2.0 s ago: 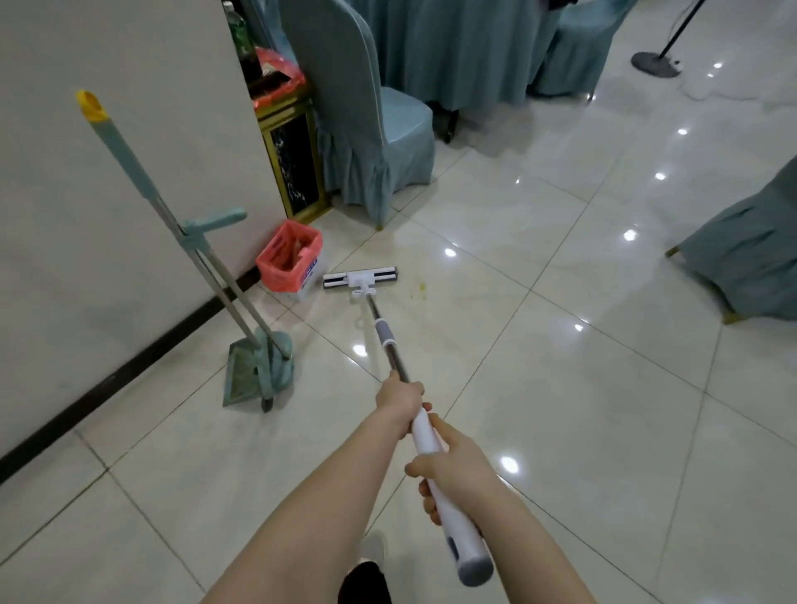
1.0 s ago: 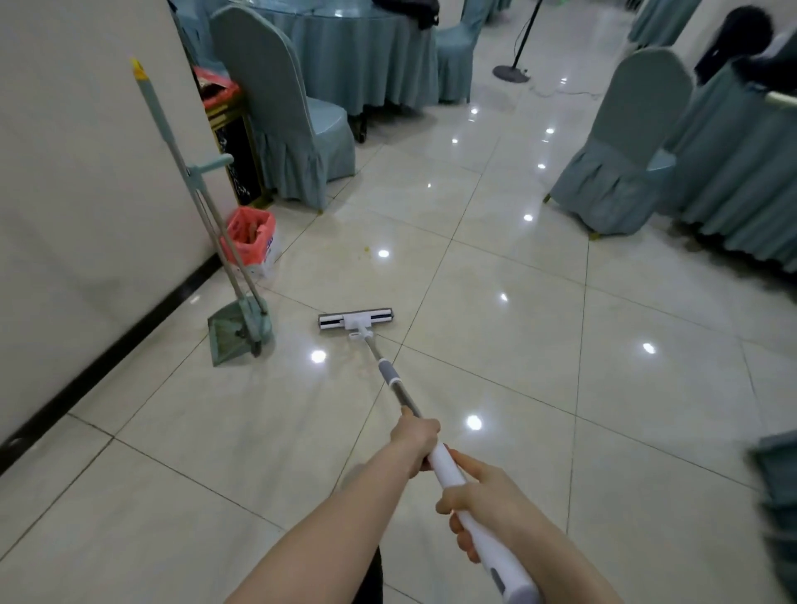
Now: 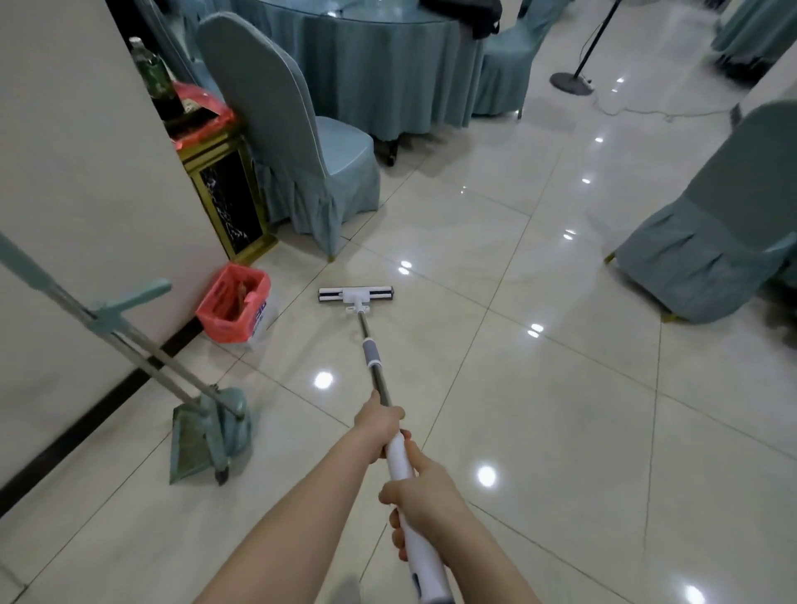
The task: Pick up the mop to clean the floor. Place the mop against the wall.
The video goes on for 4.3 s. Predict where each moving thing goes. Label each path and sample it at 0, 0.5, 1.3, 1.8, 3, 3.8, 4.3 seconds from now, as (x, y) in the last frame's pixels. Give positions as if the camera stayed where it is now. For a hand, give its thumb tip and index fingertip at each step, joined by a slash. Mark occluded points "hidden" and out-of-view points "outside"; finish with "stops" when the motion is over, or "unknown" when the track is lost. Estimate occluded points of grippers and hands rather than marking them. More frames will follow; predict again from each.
white and steel sponge mop: (371, 352) (399, 335) outside outside outside outside outside
left hand: (396, 414)/(386, 390) (429, 396)/(416, 372) outside outside outside outside outside
right hand: (393, 496)/(392, 437) (447, 463)/(429, 425) outside outside outside outside unknown

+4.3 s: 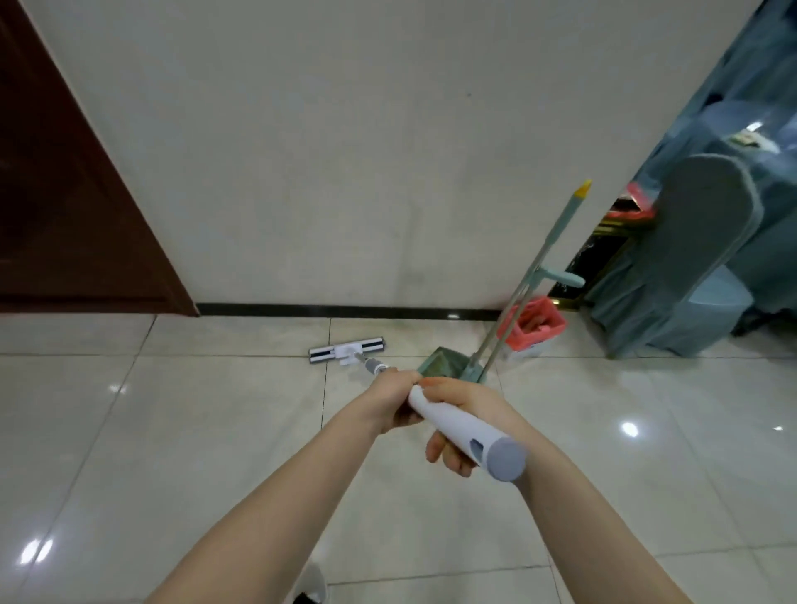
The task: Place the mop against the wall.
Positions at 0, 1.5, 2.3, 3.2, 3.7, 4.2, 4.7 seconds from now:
white and steel sponge mop: (377, 369) (343, 178) (337, 186) stops
green broom and dustpan set: (519, 299) hidden hidden (515, 310) (502, 302) (461, 264) (448, 257)
left hand: (420, 383)/(421, 378) (346, 71)/(347, 84) (336, 79)/(327, 69) (575, 225)/(575, 211) (544, 211)/(545, 209) (497, 169)/(488, 166) (473, 156)/(463, 156)
right hand: (420, 388)/(411, 400) outside/(341, 14) (331, 26)/(333, 34) (584, 179)/(591, 171) (554, 170)/(559, 173) (493, 138)/(491, 139) (467, 126)/(467, 125)

